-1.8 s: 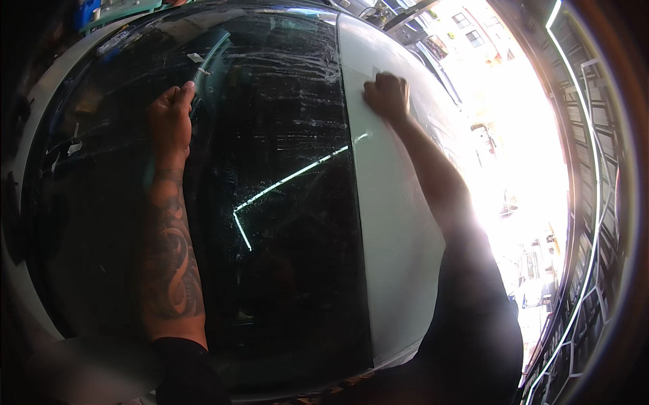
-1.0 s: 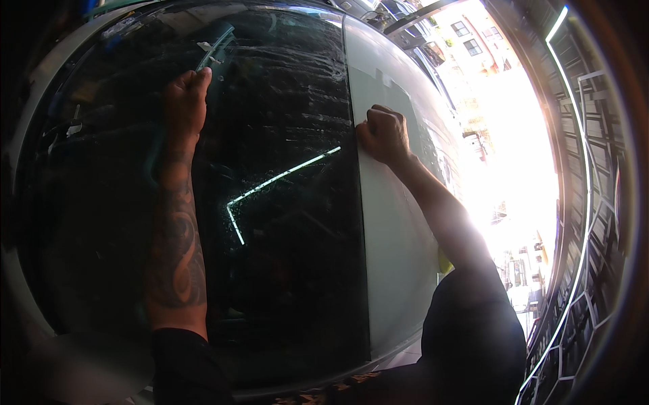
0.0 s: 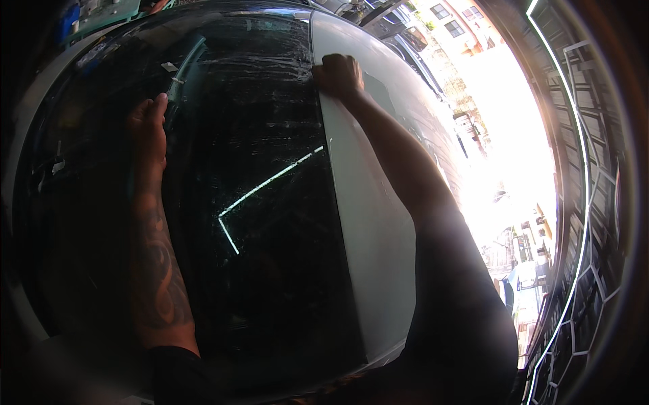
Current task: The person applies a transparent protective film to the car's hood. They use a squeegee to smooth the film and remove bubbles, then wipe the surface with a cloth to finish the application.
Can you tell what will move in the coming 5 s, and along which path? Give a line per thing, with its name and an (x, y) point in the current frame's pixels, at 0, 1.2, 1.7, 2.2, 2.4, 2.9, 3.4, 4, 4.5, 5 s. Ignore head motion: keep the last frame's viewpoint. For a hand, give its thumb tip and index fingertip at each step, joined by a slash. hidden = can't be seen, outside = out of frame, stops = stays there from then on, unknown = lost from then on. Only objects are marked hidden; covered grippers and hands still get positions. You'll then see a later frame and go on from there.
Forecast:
small dark clay bar: hidden hidden hidden hidden hidden hidden hidden hidden (386, 163) (390, 177)
right hand: (318, 72)/(322, 75) (353, 71)/(358, 76) (358, 82)/(363, 86) (367, 114)/(376, 121) (364, 74)/(370, 79) (362, 79)/(368, 84) (366, 109)/(372, 114) (378, 117)/(381, 121) (384, 158)/(394, 166) (387, 167)/(397, 174)

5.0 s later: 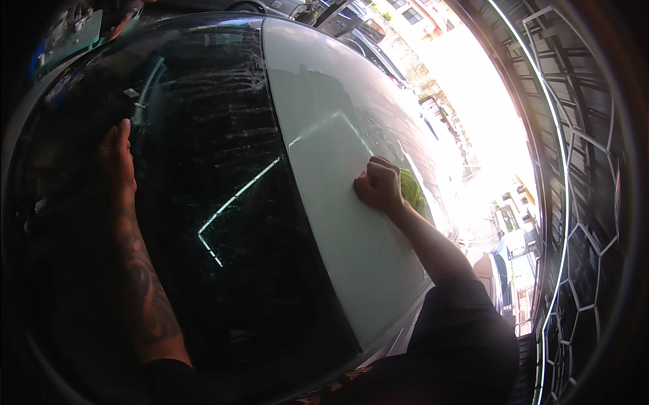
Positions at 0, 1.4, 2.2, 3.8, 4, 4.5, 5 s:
small dark clay bar: (364, 174) hidden (329, 147) (306, 154) (313, 164) (343, 203) (371, 241)
right hand: (359, 165)/(371, 170) (338, 104)/(346, 108) (327, 139)/(339, 145) (305, 155)/(315, 159) (292, 101)/(299, 104) (308, 140)/(317, 145) (367, 234)/(376, 244)

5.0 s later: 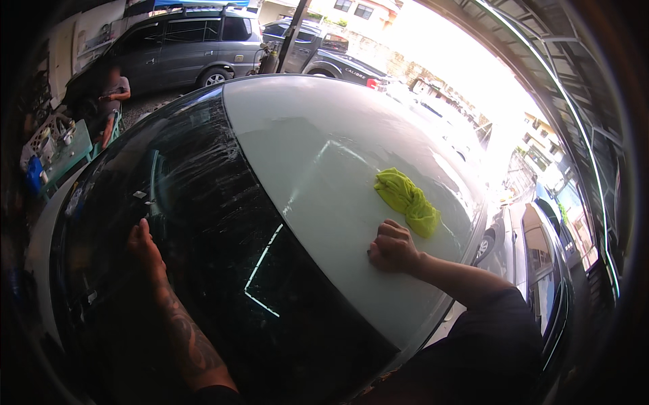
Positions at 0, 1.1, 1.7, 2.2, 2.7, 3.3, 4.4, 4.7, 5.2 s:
small dark clay bar: (373, 246) (365, 247) (368, 268) (367, 271) (339, 256) (296, 193) (291, 164) (336, 237) (327, 222)
yellow-green microfiber cloth: (408, 201) (408, 201) (398, 197) (388, 187) (390, 190) (384, 189) (380, 188) (388, 188) (388, 188)
left hand: (140, 220)/(147, 238) (371, 277)/(350, 242) (372, 254)/(362, 258) (369, 259)/(361, 264) (343, 248)/(333, 253) (306, 194)/(296, 201) (298, 168)/(287, 175) (341, 219)/(331, 228) (334, 207)/(322, 214)
right hand: (367, 242)/(379, 246) (372, 232)/(370, 222) (396, 230)/(394, 201) (382, 205)/(383, 191) (386, 203)/(386, 186) (383, 203)/(381, 183) (377, 211)/(371, 184) (383, 209)/(380, 184) (385, 209)/(381, 184)

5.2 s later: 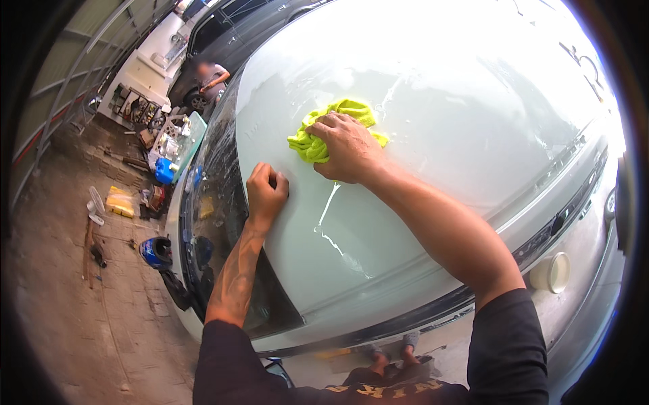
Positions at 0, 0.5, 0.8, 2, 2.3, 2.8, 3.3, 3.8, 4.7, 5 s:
small dark clay bar: (274, 181) (275, 173) (250, 105) (279, 157) (241, 104) (242, 105) (228, 117) (220, 124) (242, 161) (239, 139)
yellow-green microfiber cloth: (333, 130) (334, 132) (320, 134) (338, 129) (319, 136) (318, 138) (318, 137) (317, 137) (332, 131) (325, 134)
left hand: (279, 165)/(270, 175) (282, 155)/(274, 164) (263, 105)/(260, 113) (282, 138)/(273, 147) (248, 104)/(244, 111) (249, 103)/(246, 109) (234, 116)/(231, 124) (228, 121)/(225, 130) (247, 153)/(242, 164) (233, 132)/(229, 142)
right hand: (321, 161)/(312, 131) (322, 162)/(315, 132) (311, 166)/(303, 137) (318, 160)/(314, 133) (304, 169)/(298, 139) (305, 171)/(297, 140) (305, 168)/(297, 136) (306, 167)/(299, 136) (317, 162)/(310, 132) (312, 166)/(303, 136)

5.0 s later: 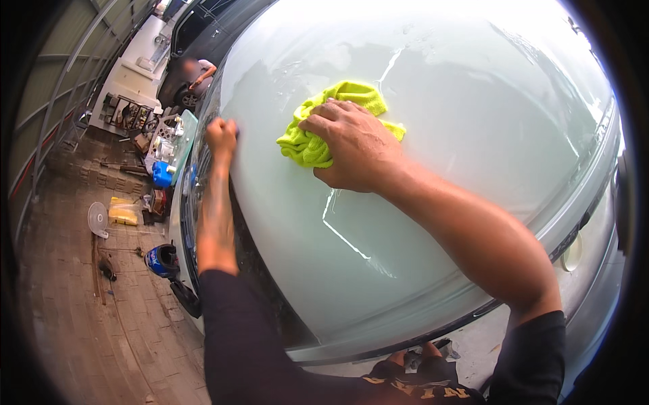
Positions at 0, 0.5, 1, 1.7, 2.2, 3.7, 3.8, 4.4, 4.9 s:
small dark clay bar: (235, 132) (229, 116) (227, 108) (263, 156) (257, 109) (246, 85) (266, 95) (267, 87) (263, 64)
yellow-green microfiber cloth: (335, 122) (336, 121) (332, 123) (348, 117) (346, 111) (333, 121) (346, 114) (352, 110) (353, 111)
left hand: (228, 124)/(224, 135) (225, 114)/(223, 122) (225, 105)/(223, 113) (268, 147)/(260, 159) (249, 104)/(246, 113) (253, 78)/(250, 85) (261, 89)/(256, 98) (260, 81)/(254, 90) (249, 59)/(245, 67)
right hand: (320, 162)/(307, 126) (320, 165)/(307, 127) (317, 164)/(306, 129) (327, 151)/(318, 125) (322, 134)/(316, 110) (320, 143)/(315, 114) (326, 140)/(320, 112) (328, 135)/(321, 111) (323, 139)/(317, 112)

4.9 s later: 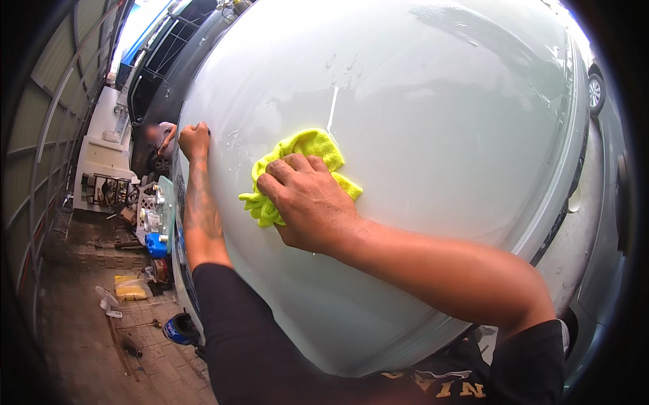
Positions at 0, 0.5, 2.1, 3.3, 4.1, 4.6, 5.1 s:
small dark clay bar: (207, 132) (198, 123) (202, 117) (229, 135) (262, 270) (211, 136) (224, 136)
yellow-green microfiber cloth: (296, 174) (288, 177) (291, 183) (297, 171) (267, 148) (301, 150) (368, 79)
left hand: (192, 131)/(192, 140) (193, 119)/(191, 126) (201, 111)/(200, 120) (222, 124)/(220, 132) (262, 251)/(256, 263) (213, 132)/(211, 138) (227, 131)/(223, 141)
right hand: (276, 212)/(261, 188) (275, 212)/(262, 187) (276, 220)/(264, 193) (279, 211)/(269, 182) (256, 170)/(251, 147) (294, 172)/(287, 144) (348, 90)/(353, 64)

